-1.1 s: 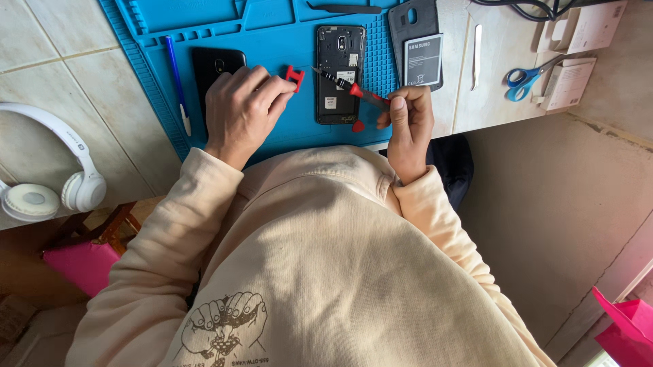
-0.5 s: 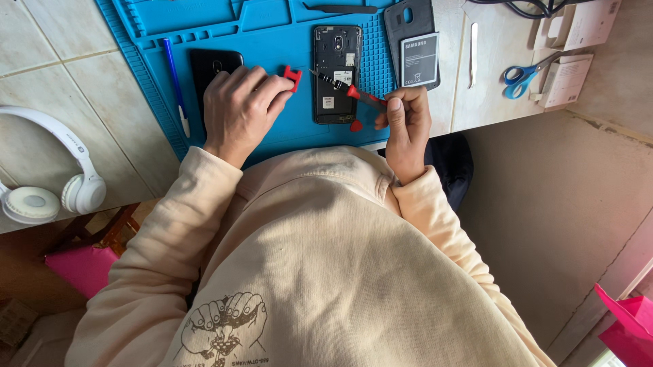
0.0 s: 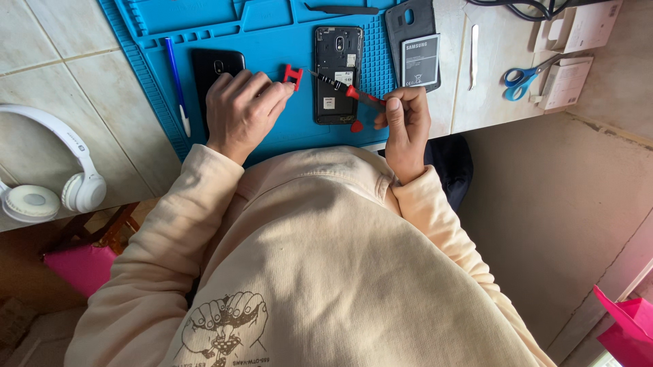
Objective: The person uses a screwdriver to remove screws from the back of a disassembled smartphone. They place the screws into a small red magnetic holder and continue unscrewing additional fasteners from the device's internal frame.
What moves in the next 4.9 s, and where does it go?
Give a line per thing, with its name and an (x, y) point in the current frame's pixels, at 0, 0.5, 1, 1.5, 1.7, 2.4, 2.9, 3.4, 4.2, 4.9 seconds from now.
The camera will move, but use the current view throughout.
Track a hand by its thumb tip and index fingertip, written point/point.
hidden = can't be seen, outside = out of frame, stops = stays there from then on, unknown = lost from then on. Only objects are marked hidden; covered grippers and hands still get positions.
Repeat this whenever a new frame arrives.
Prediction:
left hand: (290, 85)/(281, 98) (290, 77)/(283, 91) (293, 77)/(288, 86) (290, 75)/(288, 87) (291, 75)/(286, 89) (296, 76)/(285, 81) (296, 74)/(287, 81) (295, 75)/(289, 77) (297, 75)/(292, 74) (293, 72)/(287, 81)

